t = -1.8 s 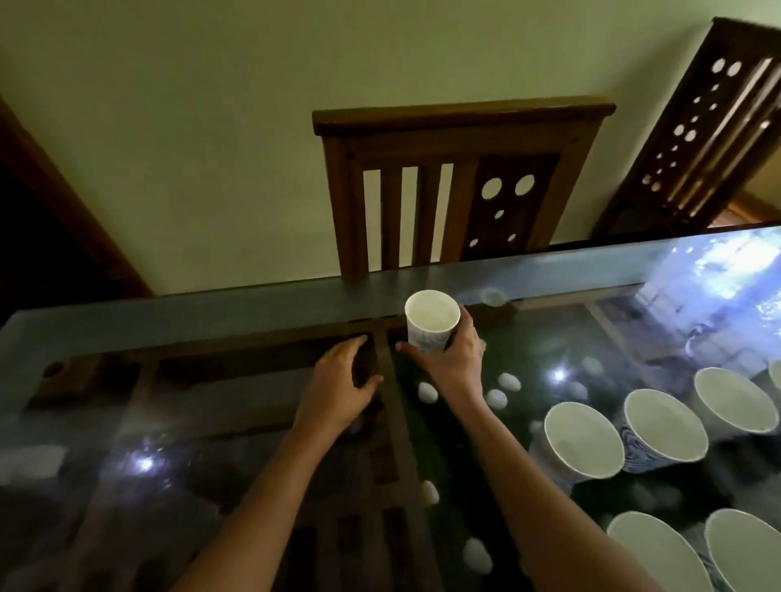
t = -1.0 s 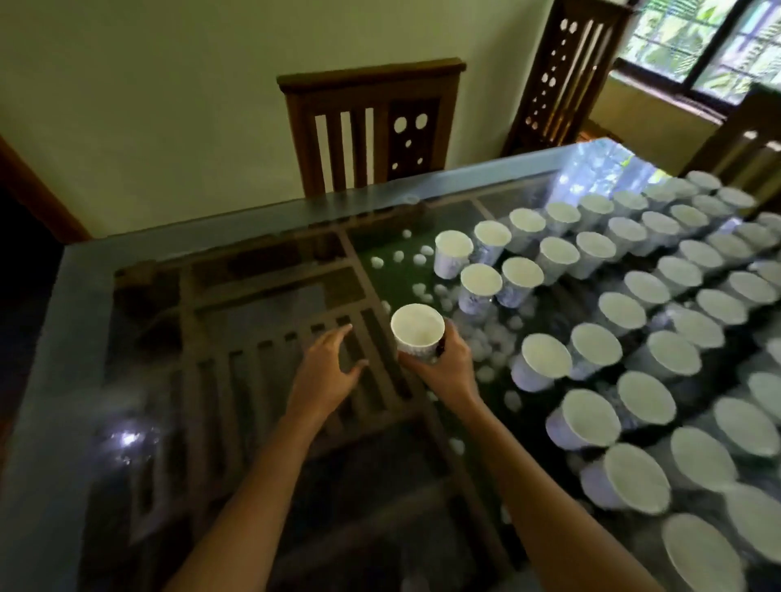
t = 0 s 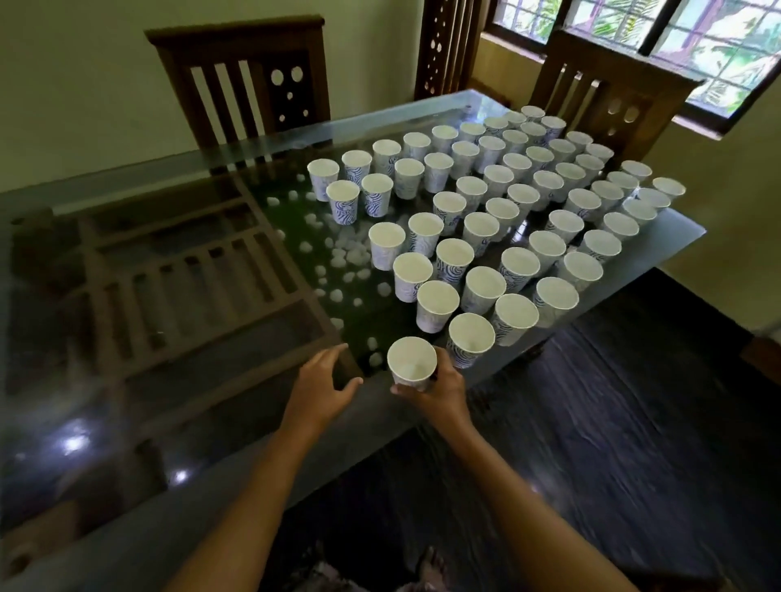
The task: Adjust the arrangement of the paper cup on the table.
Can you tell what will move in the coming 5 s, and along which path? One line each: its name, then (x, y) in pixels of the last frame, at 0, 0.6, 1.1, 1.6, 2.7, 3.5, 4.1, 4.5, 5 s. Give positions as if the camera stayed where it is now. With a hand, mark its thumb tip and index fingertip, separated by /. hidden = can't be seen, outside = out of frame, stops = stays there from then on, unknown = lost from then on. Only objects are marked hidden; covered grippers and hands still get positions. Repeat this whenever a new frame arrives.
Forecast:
white paper cup with blue pattern: (652, 201) (652, 201) (652, 201) (652, 201) (652, 201) (649, 198) (644, 203) (656, 209) (670, 204)
left hand: (361, 379)/(346, 342) (392, 366)/(368, 328) (522, 335)/(506, 295) (582, 275)/(564, 244) (685, 222)/(659, 211) (668, 199)/(638, 185) (667, 202)/(635, 187) (678, 208)/(647, 189) (696, 200)/(657, 190)
right hand: (392, 389)/(420, 354) (444, 393)/(451, 354) (559, 317)/(571, 273) (629, 271)/(640, 244) (696, 208)/(680, 190) (673, 193)/(658, 173) (677, 196)/(656, 174) (693, 203)/(668, 179) (701, 199)/(677, 175)

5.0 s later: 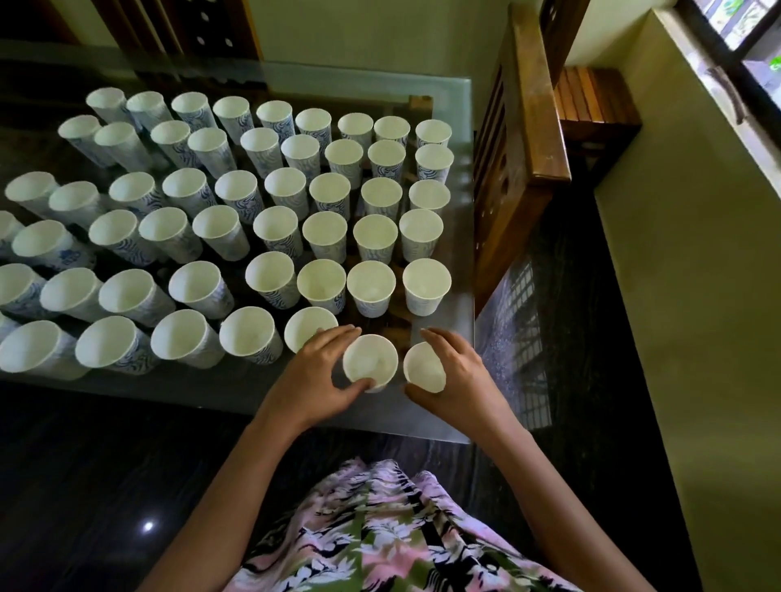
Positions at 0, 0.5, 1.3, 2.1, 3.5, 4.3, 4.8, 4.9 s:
white paper cup with blue pattern: (310, 331) (312, 336) (307, 348) (308, 362) stops
white paper cup with blue pattern: (250, 334) (254, 335) (257, 346) (251, 353) (242, 350) stops
white paper cup with blue pattern: (426, 286) (426, 286) (426, 286) (426, 286) (433, 314) (430, 317) (438, 322) (438, 322)
white paper cup with blue pattern: (371, 288) (371, 288) (371, 288) (371, 288) (385, 308) stops
left hand: (375, 383)/(360, 328) (264, 354)/(250, 311) (253, 366)/(257, 314) (277, 347)/(282, 297) (393, 327)/(398, 275) (366, 313)/(365, 265) (273, 284)/(264, 243) (276, 285)/(267, 243)
right hand: (403, 388)/(420, 327) (299, 362)/(312, 310) (275, 363)/(300, 313) (316, 338)/(337, 299) (410, 323)/(431, 279) (381, 312)/(399, 266) (295, 296)/(312, 253) (293, 295)/(310, 253)

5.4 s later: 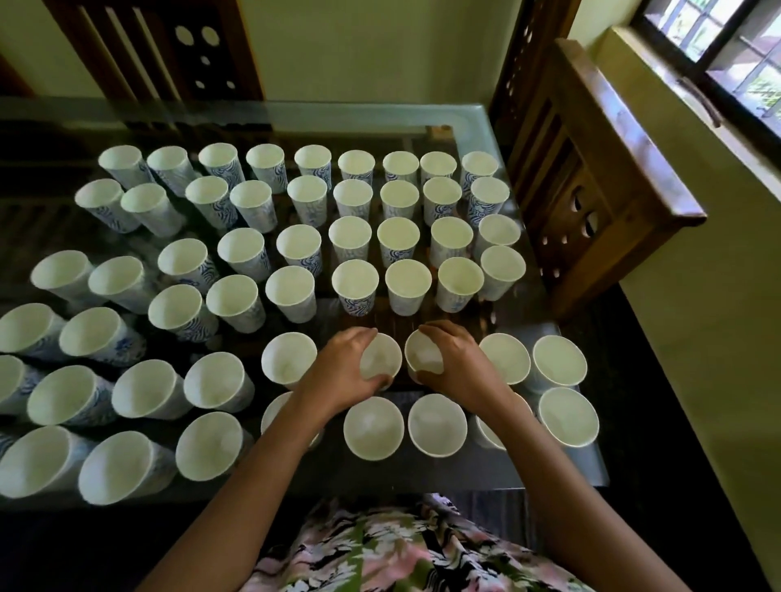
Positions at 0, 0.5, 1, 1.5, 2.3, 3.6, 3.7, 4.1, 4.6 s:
white paper cup with blue pattern: (425, 354) (428, 363) (433, 368) stops
white paper cup with blue pattern: (500, 272) (500, 272) (500, 272) (500, 272) (500, 272) (495, 269) (495, 270) (502, 281) (531, 311)
white paper cup with blue pattern: (458, 283) (458, 283) (458, 283) (458, 283) (458, 283) (465, 282) (466, 281) (472, 287) (497, 307)
white paper cup with blue pattern: (408, 286) (408, 286) (408, 286) (402, 281) (417, 300) (454, 292) stops
white paper cup with blue pattern: (355, 286) (355, 286) (355, 286) (359, 285) (375, 306) (368, 316) stops
left hand: (389, 374)/(376, 321) (393, 381)/(378, 323) (375, 317)/(360, 274) (368, 291)/(355, 251) (387, 314)/(374, 272) (481, 296)/(462, 255) (485, 296)/(466, 255) (489, 302)/(472, 259) (511, 324)/(502, 277)
right hand: (413, 373)/(418, 320) (418, 381)/(420, 326) (404, 328)/(411, 283) (392, 289)/(400, 251) (408, 312)/(412, 274) (495, 276)/(502, 244) (494, 277)/(501, 244) (500, 291)/(508, 252) (530, 321)/(540, 272)

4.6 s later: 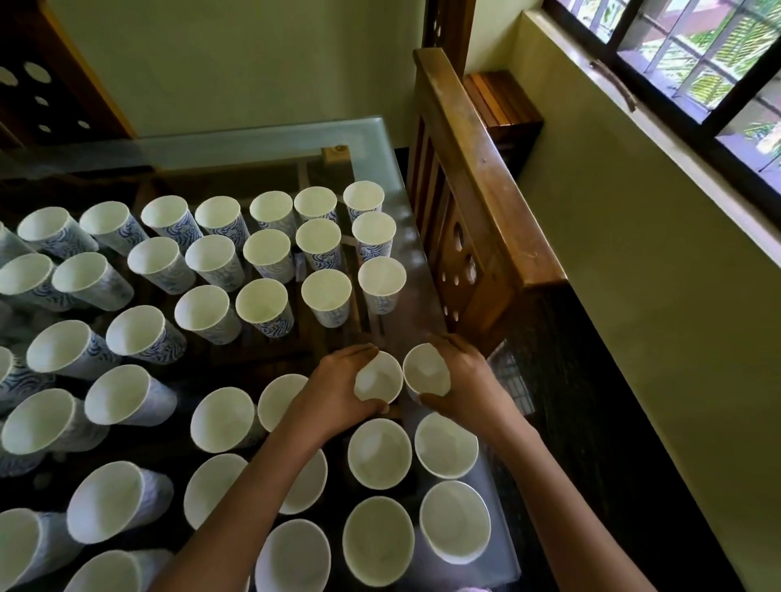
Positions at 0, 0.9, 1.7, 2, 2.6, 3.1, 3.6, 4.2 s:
white paper cup with blue pattern: (426, 371) (433, 376) (439, 381) stops
white paper cup with blue pattern: (378, 378) (381, 381) (372, 384) (363, 390) (359, 392) (360, 391) (367, 392) (367, 392)
left hand: (390, 404)/(380, 343) (389, 399)/(379, 341) (296, 424)/(298, 368) (304, 419)/(301, 366) (310, 417)/(303, 363) (312, 418)/(302, 362) (247, 430)/(241, 381) (239, 433)/(231, 377)
right hand: (414, 395)/(424, 331) (414, 392)/(427, 332) (351, 405)/(353, 356) (344, 412)/(346, 359) (339, 414)/(343, 357) (341, 414)/(348, 356) (303, 427)/(305, 370) (266, 427)/(270, 374)

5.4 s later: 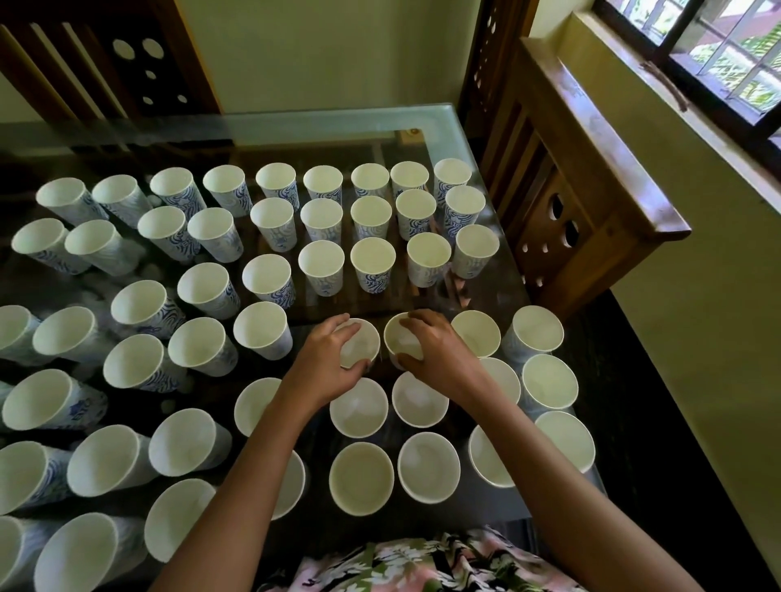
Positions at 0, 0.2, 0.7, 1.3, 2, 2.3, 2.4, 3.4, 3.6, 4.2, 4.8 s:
white paper cup with blue pattern: (498, 381) (498, 381) (481, 390) (491, 391) stops
left hand: (369, 356)/(357, 314) (370, 358)/(360, 317) (414, 403)/(405, 352) (444, 410)/(412, 354) (448, 411)/(418, 353) (447, 415)/(419, 361) (446, 423)/(419, 371) (454, 497)/(422, 444) (451, 493)/(423, 439) (464, 497)/(432, 439) (398, 503)/(359, 455)
right hand: (397, 356)/(399, 315) (399, 357)/(404, 313) (454, 396)/(460, 349) (475, 405)/(486, 355) (476, 416)/(481, 361) (480, 417)/(488, 359) (486, 421)/(492, 364) (497, 500)/(490, 425) (497, 502)/(488, 427) (499, 496)/(492, 422) (432, 509)/(424, 434)

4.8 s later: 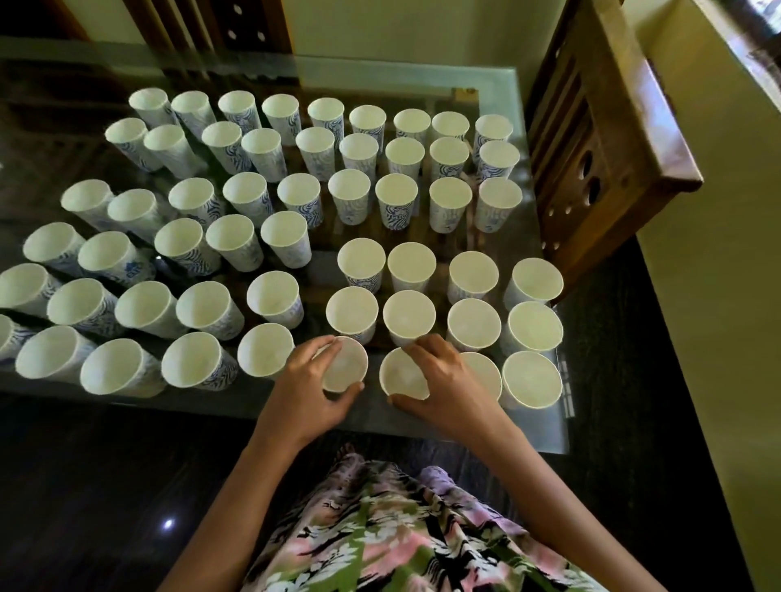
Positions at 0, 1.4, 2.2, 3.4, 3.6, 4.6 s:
left hand: (362, 383)/(341, 346) (360, 318)/(342, 283) (373, 280)/(359, 248) (379, 269)/(368, 232) (380, 270)/(369, 231) (474, 281)/(473, 238)
right hand: (391, 398)/(400, 339) (387, 332)/(401, 287) (396, 287)/(407, 249) (394, 276)/(407, 239) (394, 274)/(409, 236) (517, 280)/(530, 249)

